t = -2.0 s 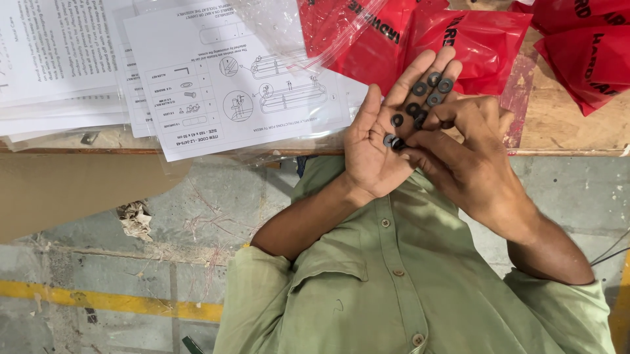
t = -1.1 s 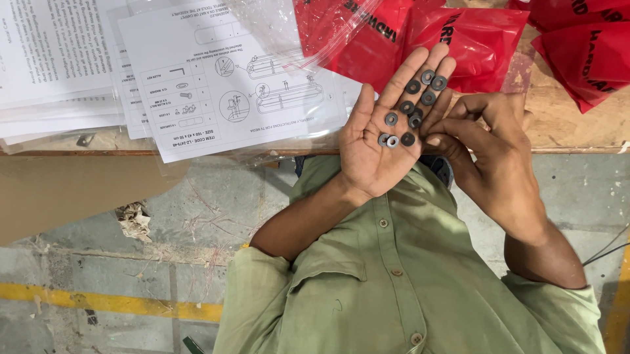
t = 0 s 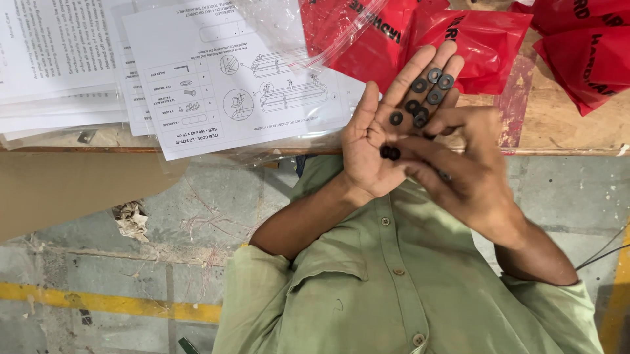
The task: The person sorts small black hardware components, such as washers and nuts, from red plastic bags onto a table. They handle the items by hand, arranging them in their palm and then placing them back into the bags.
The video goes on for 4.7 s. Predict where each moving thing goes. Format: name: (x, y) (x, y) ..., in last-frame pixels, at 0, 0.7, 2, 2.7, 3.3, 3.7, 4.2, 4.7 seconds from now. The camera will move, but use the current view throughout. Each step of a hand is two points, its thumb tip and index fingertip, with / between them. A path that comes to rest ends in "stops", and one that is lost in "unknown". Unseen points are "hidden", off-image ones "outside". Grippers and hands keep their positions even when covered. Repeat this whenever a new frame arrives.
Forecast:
bunch of black washers: (417, 110) (415, 113) (414, 113) (410, 115) (415, 114) (425, 118) (483, 134) (534, 147)
red hardware bag: (469, 49) (469, 49) (469, 49) (469, 49) (469, 49) (469, 49) (469, 49) (518, 51)
left hand: (369, 77)/(431, 45) (368, 82)/(426, 47) (372, 83)/(431, 53) (374, 82)/(432, 53) (373, 84)/(430, 51) (399, 80)/(437, 90) (507, 111)/(523, 120) (561, 69)/(552, 25)
right hand: (404, 170)/(406, 141) (426, 142)/(432, 125) (420, 135)/(421, 118) (406, 140)/(406, 118) (458, 119)/(465, 103) (500, 125)/(468, 93) (487, 118)/(455, 103) (578, 122)/(534, 111)

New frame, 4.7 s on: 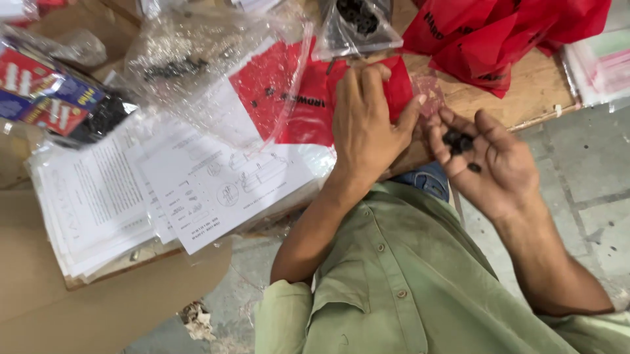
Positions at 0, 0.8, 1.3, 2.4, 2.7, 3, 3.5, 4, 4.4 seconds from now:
bunch of black washers: (459, 145) (415, 104) hidden hidden hidden hidden hidden hidden hidden
red hardware bag: (386, 87) (396, 79) (395, 72) (459, 49) (442, 80) stops
red hardware bag: (310, 106) (310, 106) (310, 106) (310, 106) (310, 106) (330, 93) (338, 112) (337, 109) (338, 129)
left hand: (417, 89)/(386, 67) (401, 98)/(395, 89) (394, 99)/(392, 86) (332, 126)/(327, 115) (326, 142)/(309, 122) (321, 136)/(314, 124) (302, 123)/(294, 109) (336, 134)/(302, 100) (329, 129)/(297, 115)
right hand: (483, 112)/(443, 116) (437, 38)/(384, 52) (421, 19)/(370, 35) (479, 66)/(469, 48) (470, 86)/(434, 65) (365, 147)/(350, 131) (363, 135)/(376, 74) (351, 141)/(345, 120) (337, 170)/(340, 109)

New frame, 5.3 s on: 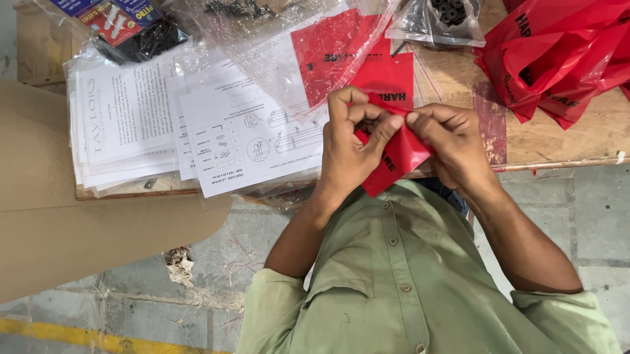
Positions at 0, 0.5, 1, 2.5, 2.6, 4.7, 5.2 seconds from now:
red hardware bag: (396, 152) (390, 107) (395, 99) (425, 92) (417, 107) hidden hidden
left hand: (398, 118)/(365, 103) (376, 116)/(346, 102) (381, 103)/(378, 91) (420, 62)/(415, 55) (416, 77)/(409, 66) (330, 80)/(350, 89) (360, 78)/(375, 77)
right hand: (416, 116)/(407, 123) (431, 109)/(427, 109) (441, 45)/(436, 33) unknown

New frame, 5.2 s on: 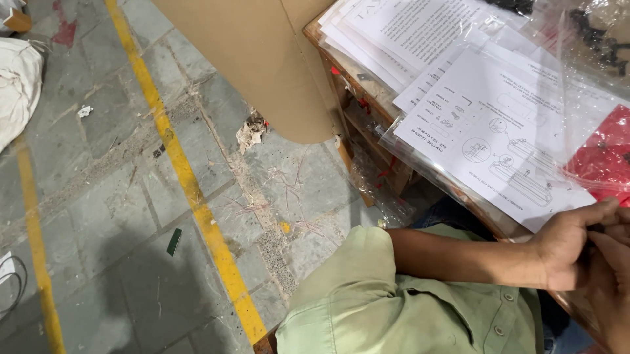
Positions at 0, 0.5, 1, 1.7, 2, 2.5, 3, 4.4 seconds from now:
bunch of black washers: hidden (601, 243) (605, 252) (599, 266) (593, 265) (566, 281) (583, 283) (590, 282)
left hand: (600, 216)/(615, 232) (605, 217)/outside (617, 225)/outside outside (611, 237)/outside (594, 250)/outside (611, 251)/outside (605, 248)/outside
right hand: (595, 253)/(595, 229) (619, 255)/(620, 233) (614, 269)/(623, 244) (626, 291)/(629, 274) outside outside outside (569, 305)/(602, 293)

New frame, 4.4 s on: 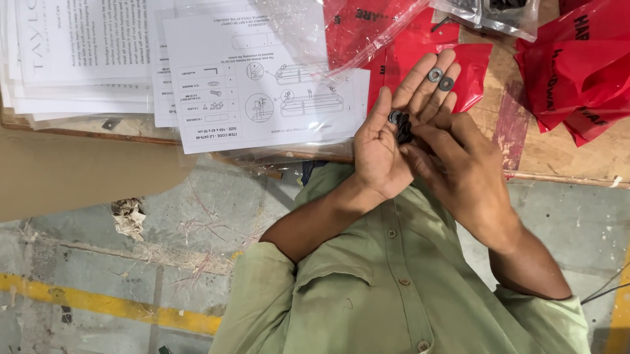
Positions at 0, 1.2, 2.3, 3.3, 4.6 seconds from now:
right hand: (409, 155)/(414, 125) (409, 157)/(417, 130) (414, 144)/(409, 116) (433, 134)/(437, 121) (430, 122)/(437, 104)

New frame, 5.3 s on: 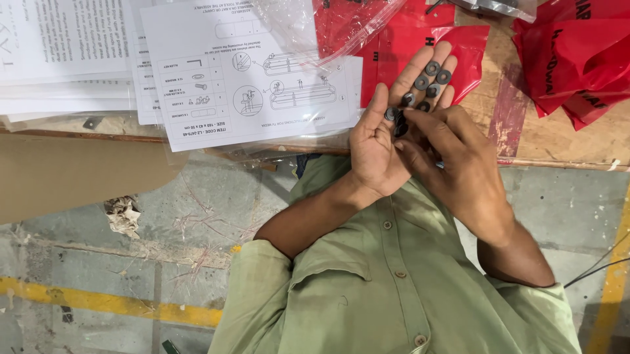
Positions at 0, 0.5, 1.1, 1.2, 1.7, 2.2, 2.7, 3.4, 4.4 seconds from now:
right hand: (403, 149)/(409, 115) (406, 150)/(410, 128) (428, 141)/(427, 123) (426, 142)/(426, 120) (419, 148)/(425, 123) (410, 164)/(409, 138) (414, 156)/(408, 136) (407, 148)/(406, 126) (411, 142)/(401, 117)

